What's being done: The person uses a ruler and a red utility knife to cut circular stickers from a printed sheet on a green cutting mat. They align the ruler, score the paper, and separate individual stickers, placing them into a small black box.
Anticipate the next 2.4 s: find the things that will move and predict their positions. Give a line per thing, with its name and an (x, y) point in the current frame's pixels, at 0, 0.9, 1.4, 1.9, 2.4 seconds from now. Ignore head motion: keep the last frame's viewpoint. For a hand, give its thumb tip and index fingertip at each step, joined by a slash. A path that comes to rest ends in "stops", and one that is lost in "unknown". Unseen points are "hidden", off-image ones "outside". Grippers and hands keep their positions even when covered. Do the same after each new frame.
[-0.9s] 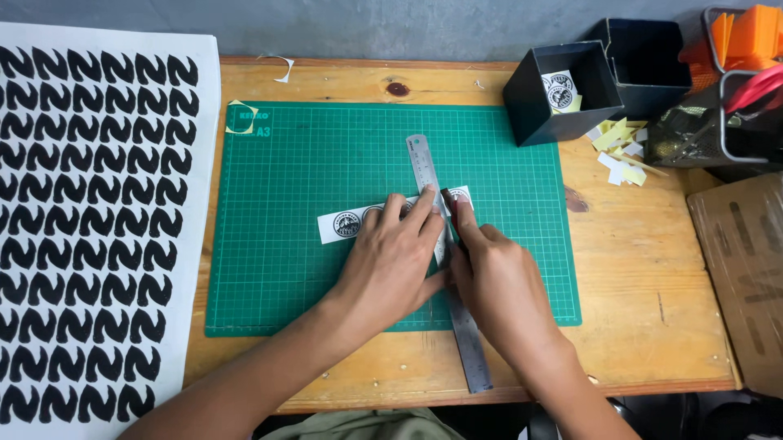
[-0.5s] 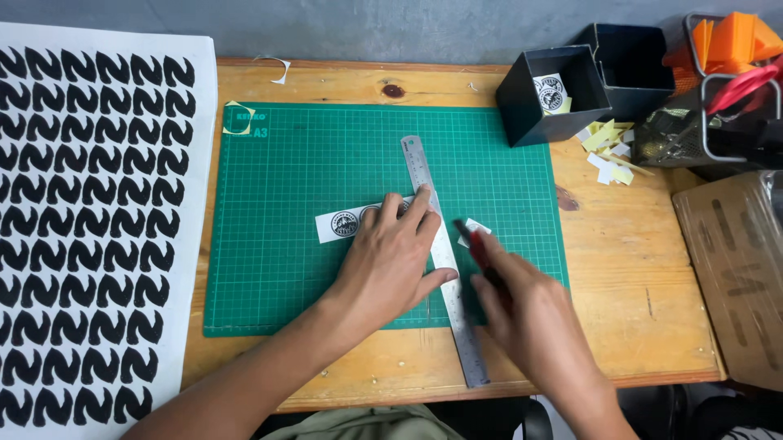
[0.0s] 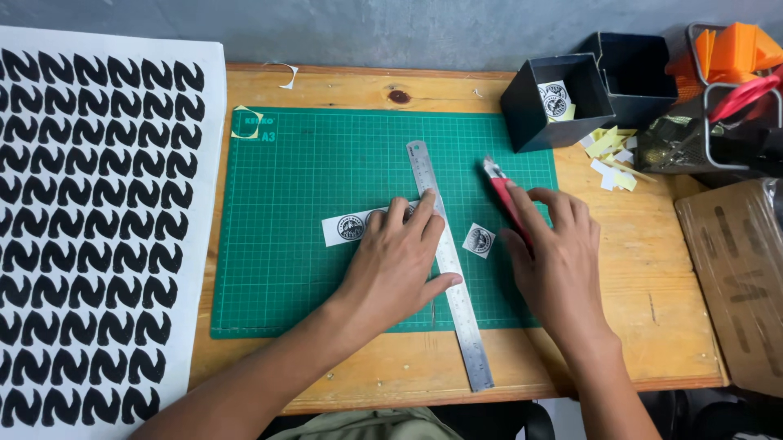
red utility knife: (509, 203) (518, 208) (518, 208) (508, 184) (494, 180)
white strip of round logo stickers: (373, 221) (375, 223) (380, 218) (413, 216) (420, 215)
small square sticker with round logo: (478, 241) (478, 222) (590, 142) (556, 100) (556, 100)
left hand: (457, 281)/(431, 224) (457, 282)/(435, 222) (421, 233)/(432, 205) (424, 212)/(406, 148) (466, 264)/(434, 178)
right hand: (510, 235)/(509, 185) (492, 228)/(488, 172) (586, 139)/(590, 127) (502, 212)/(517, 194) (454, 207)/(492, 192)

